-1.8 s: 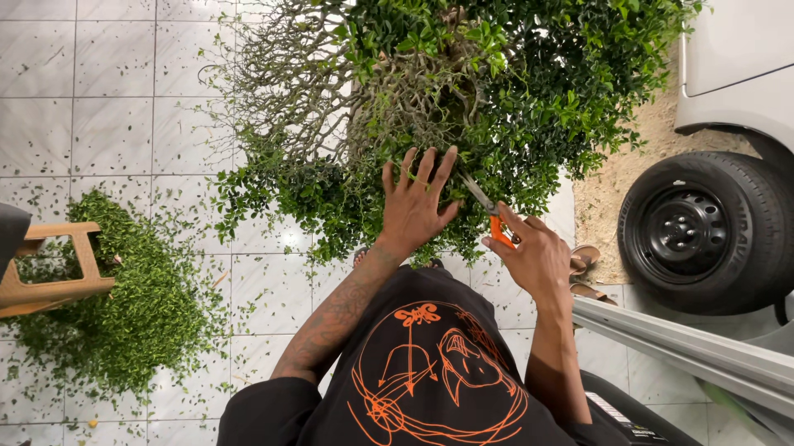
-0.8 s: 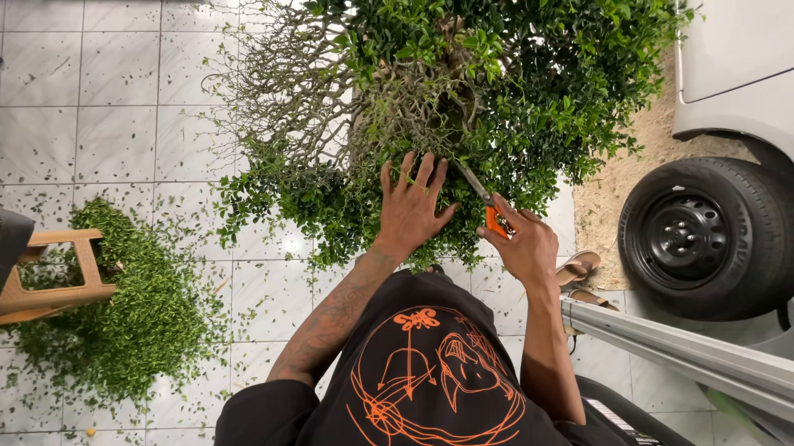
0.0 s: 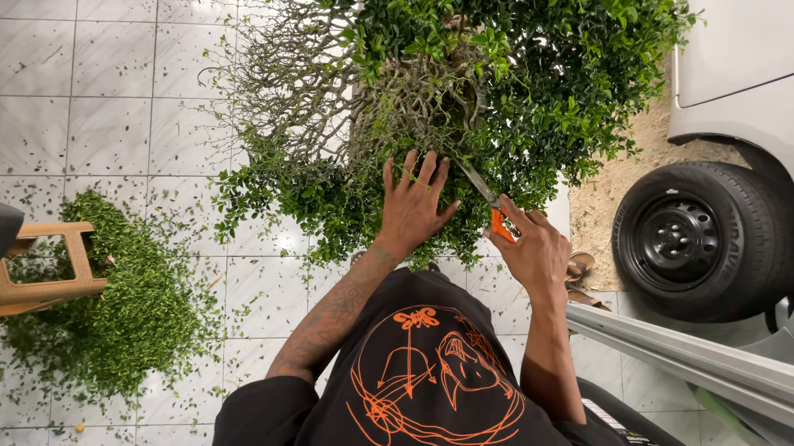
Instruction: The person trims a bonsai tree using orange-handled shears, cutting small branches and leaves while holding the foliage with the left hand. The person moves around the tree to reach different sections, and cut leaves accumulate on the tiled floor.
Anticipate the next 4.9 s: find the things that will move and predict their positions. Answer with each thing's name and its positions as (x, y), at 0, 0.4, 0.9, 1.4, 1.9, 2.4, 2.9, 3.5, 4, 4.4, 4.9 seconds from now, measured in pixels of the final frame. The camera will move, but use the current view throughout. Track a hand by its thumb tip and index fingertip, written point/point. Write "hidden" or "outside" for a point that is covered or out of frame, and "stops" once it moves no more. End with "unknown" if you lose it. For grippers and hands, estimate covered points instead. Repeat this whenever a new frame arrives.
orange-handled shears: (495, 206) (492, 201) (498, 203) (491, 198) (492, 201) (489, 200) (490, 196) (491, 192) (482, 186) stops
right hand: (486, 232)/(502, 200) (486, 227)/(499, 196) (492, 230)/(507, 197) (490, 226)/(498, 194) (482, 230)/(501, 199) (478, 229)/(496, 198) (486, 220)/(498, 191) (488, 219)/(501, 187) (474, 215)/(488, 185) (472, 204)/(486, 177) (482, 205)/(489, 177)

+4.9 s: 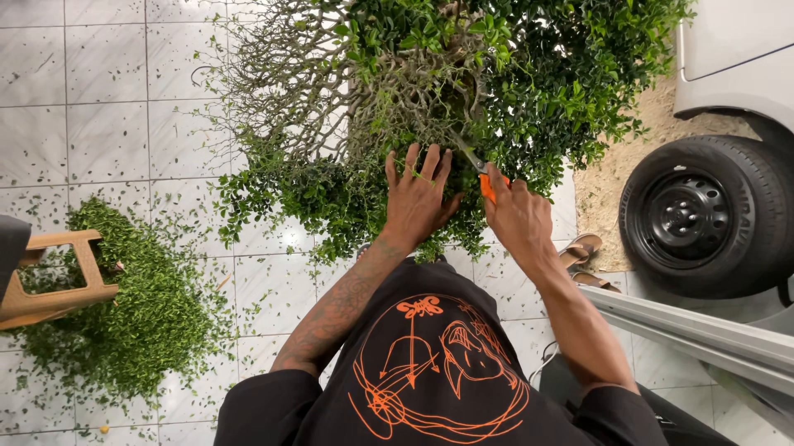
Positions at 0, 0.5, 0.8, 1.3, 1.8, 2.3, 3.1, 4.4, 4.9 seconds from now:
orange-handled shears: (483, 171) (510, 191) (498, 200) (524, 218) (496, 201) (535, 223) (517, 203) (504, 200) (500, 199)
left hand: (460, 190)/(448, 152) (461, 192)/(453, 149) (464, 195)/(450, 143) (458, 195)/(449, 162) (452, 192)/(446, 162) (449, 209)/(450, 189) (465, 172)/(447, 171) (458, 166)/(449, 162) (454, 167)/(448, 163)
right hand: (486, 196)/(492, 167) (503, 216)/(517, 186) (493, 227)/(506, 195) (516, 248)/(531, 216) (490, 227)/(503, 194) (527, 253)/(542, 219) (519, 233)/(525, 199) (504, 224)/(509, 192) (496, 226)/(506, 198)

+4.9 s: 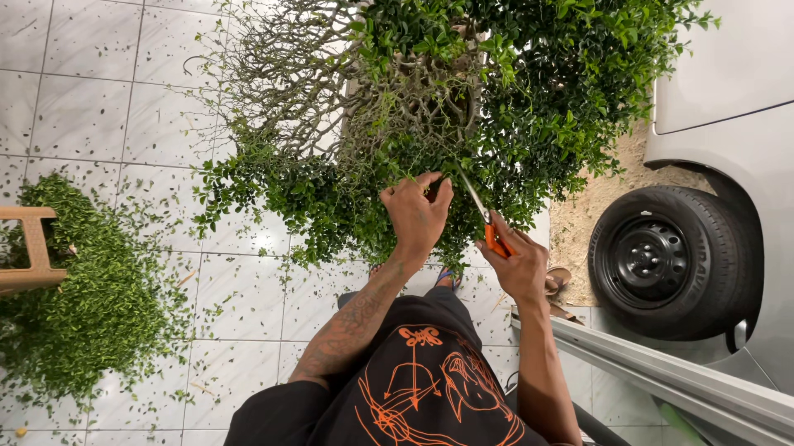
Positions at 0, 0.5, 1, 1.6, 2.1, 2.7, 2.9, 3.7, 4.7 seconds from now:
right hand: (479, 244)/(492, 218) (467, 254)/(483, 227) (475, 251)/(491, 225) (501, 239)/(503, 208) (491, 243)/(502, 210) (478, 235)/(485, 201) (482, 233)/(491, 202) (497, 231)/(494, 196) (491, 236)/(491, 202)

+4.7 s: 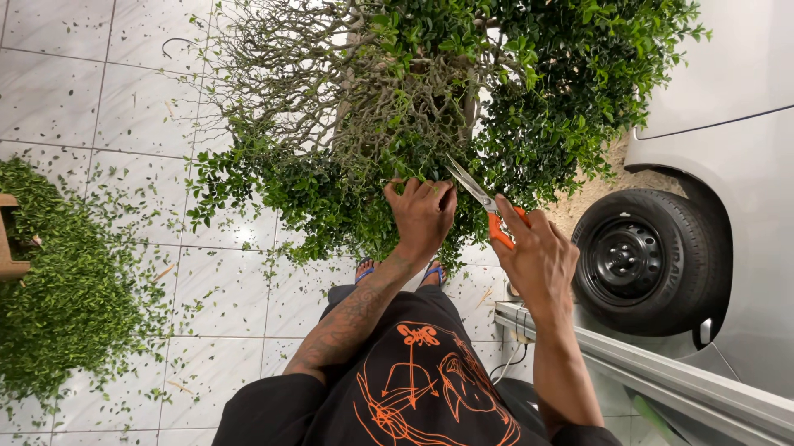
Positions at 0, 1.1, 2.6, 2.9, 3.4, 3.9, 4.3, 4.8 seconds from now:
left hand: (449, 187)/(450, 188) (445, 187)/(442, 186) (462, 179)/(449, 175) (450, 176)/(445, 171) stops
right hand: (499, 237)/(501, 202) (486, 246)/(502, 214) (487, 246)/(506, 213) (502, 238)/(509, 207) (495, 230)/(500, 200) (491, 232)/(499, 203) (493, 233)/(508, 200) (472, 240)/(488, 207)

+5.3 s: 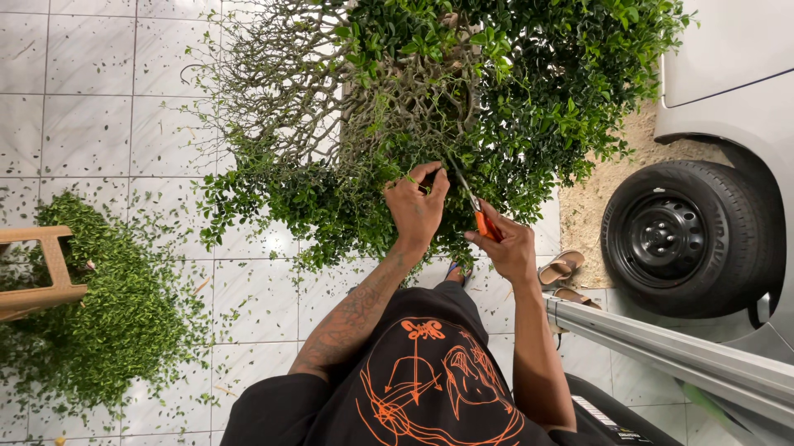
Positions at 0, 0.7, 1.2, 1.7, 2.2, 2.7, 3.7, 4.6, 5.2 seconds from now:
left hand: (443, 170)/(442, 164) (441, 172)/(440, 166) (442, 172)/(441, 165) (444, 172)/(443, 166) (444, 177)/(443, 170) (444, 180)/(444, 175) (437, 181)/(439, 176) (431, 182)/(433, 174) (429, 180)/(433, 175)
right hand: (461, 236)/(476, 205) (467, 242)/(480, 209) (464, 242)/(479, 212) (457, 245)/(477, 216) (473, 240)/(489, 206) (475, 245)/(483, 213) (479, 236)/(486, 213) (473, 235)/(480, 202) (484, 232)/(491, 201)

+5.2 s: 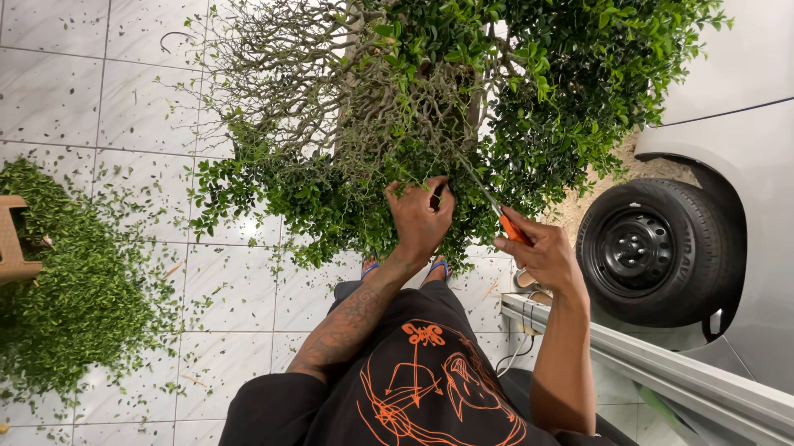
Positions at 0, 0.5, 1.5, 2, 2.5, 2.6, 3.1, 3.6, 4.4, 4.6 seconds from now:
orange-handled shears: (499, 212) (490, 219) (494, 215) (481, 228) (490, 224) (485, 219) stops
left hand: (442, 186)/(446, 181) (442, 188)/(445, 181) (438, 185)/(440, 181) (430, 182)/(437, 184) stops
right hand: (492, 242)/(500, 211) (494, 245)/(491, 222) (497, 241)/(494, 222) (481, 253)/(483, 232) (478, 257)/(492, 224) (474, 250)/(490, 217) (475, 251)/(488, 219) (475, 245)/(486, 217) (487, 242)/(483, 224) (484, 240)/(482, 220)

